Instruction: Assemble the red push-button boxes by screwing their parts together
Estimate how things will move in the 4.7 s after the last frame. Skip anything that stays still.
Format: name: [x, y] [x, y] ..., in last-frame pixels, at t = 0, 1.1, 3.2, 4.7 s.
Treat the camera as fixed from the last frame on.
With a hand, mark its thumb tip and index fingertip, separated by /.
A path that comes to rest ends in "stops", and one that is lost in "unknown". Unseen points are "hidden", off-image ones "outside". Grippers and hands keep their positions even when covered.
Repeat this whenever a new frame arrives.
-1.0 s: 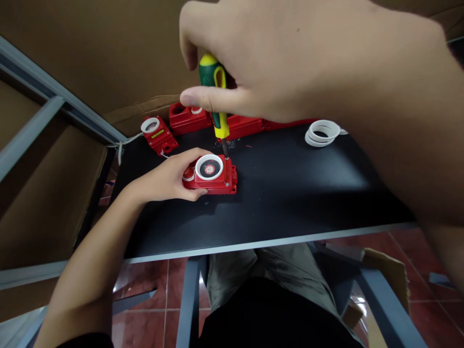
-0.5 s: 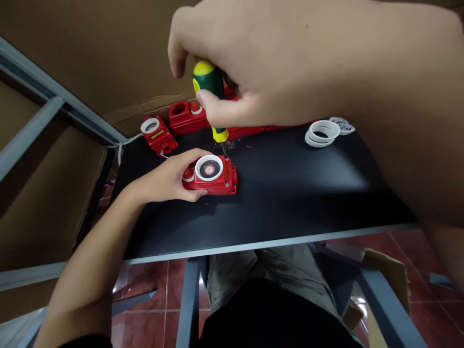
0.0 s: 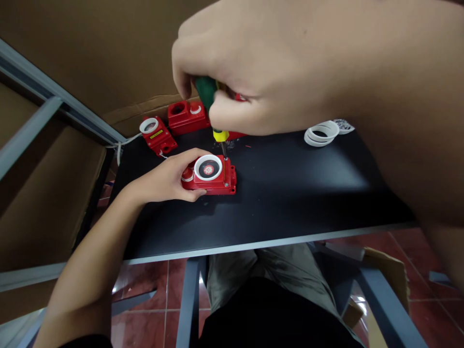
green and yellow screwdriver: [215, 114] [217, 113] [256, 88] hidden
small silver screw: [225, 159] [226, 159] [209, 165] hidden
left hand: [205, 191]/[214, 164] [206, 192]/[214, 165] [221, 168]/[205, 172] [223, 191]/[217, 164]
right hand: [198, 97]/[190, 96] [241, 83]/[199, 108] [168, 60]/[196, 106] unknown

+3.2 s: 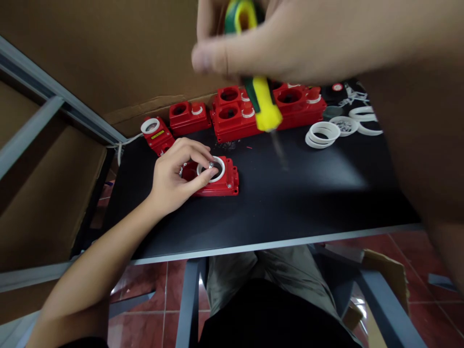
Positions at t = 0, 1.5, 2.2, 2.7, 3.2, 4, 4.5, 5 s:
red push-button box with white ring: [212, 178] [215, 178] [223, 177] [224, 172] stops
green and yellow screwdriver: [260, 89] hidden [354, 75] [273, 134] [267, 155] [249, 127] [246, 133] [251, 121]
small silver screw: [229, 186] [229, 186] [229, 186] [229, 186] [229, 186] [243, 177] stops
left hand: [222, 169]/[206, 173] [225, 191]/[218, 165] [222, 193]/[224, 159] [221, 189]/[222, 157] [221, 188]/[222, 155] [222, 188]/[219, 153] stops

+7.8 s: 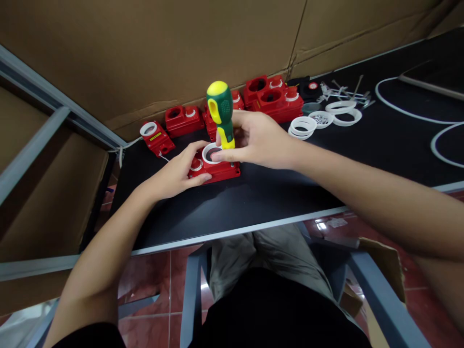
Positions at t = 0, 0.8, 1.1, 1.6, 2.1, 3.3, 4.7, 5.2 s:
right hand: [204, 163]/[219, 145] [211, 156]/[212, 143] [211, 153]/[205, 139] [208, 153]/[220, 140] [207, 159]/[223, 137] [212, 164]/[214, 150] [215, 155]/[211, 139] [208, 158]/[220, 141]

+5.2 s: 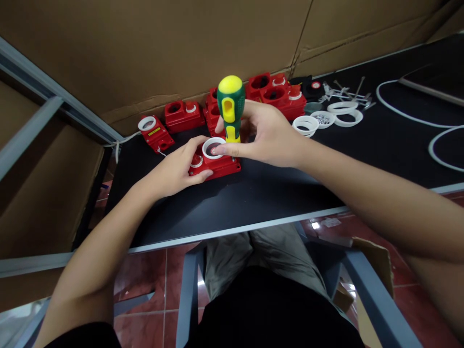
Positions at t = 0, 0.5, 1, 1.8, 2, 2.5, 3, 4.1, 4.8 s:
right hand: [210, 154]/[222, 137] [211, 155]/[224, 130] [214, 160]/[220, 131] [216, 156]/[220, 133] [209, 155]/[222, 133] [214, 163]/[232, 128] [222, 154]/[218, 132] [219, 163]/[226, 129] [222, 157]/[216, 135]

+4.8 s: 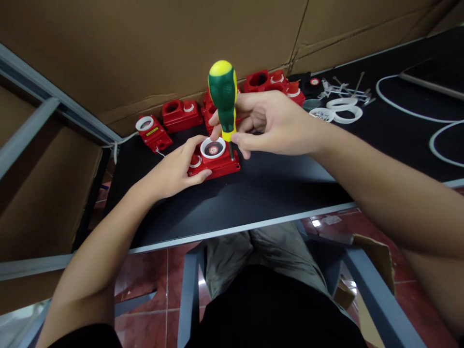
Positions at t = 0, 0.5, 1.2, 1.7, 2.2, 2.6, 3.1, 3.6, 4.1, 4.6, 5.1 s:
green and yellow screwdriver: [225, 108] [222, 109] [220, 110] [222, 109] [220, 108] [220, 108] [226, 107] [221, 108] [215, 109] [221, 101] [232, 77]
right hand: [220, 156]/[213, 134] [204, 154]/[219, 136] [219, 156]/[216, 125] [224, 151]/[213, 132] [210, 154]/[216, 132] [216, 152]/[215, 125] [223, 150]/[209, 140] unknown

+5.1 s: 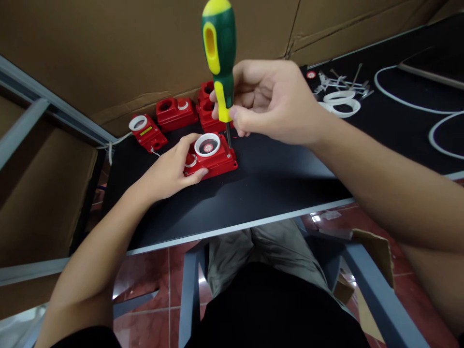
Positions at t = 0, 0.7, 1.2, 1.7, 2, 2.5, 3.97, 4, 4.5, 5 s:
green and yellow screwdriver: [223, 72] [215, 94] [218, 85] [224, 70] [237, 50] outside [377, 40] [378, 40] [379, 39] [377, 44]
small silver screw: [229, 155] [229, 155] [229, 154] [229, 151] [234, 140] [254, 117] [322, 105] [322, 105] hidden hidden
right hand: [217, 130]/[222, 112] [213, 140]/[216, 123] [212, 138]/[223, 117] [216, 129]/[235, 107] [221, 112]/[244, 88] [248, 71]/[259, 40] [332, 79]/[349, 59] [331, 79]/[348, 60] [335, 81]/[350, 63] [337, 85]/[343, 68]

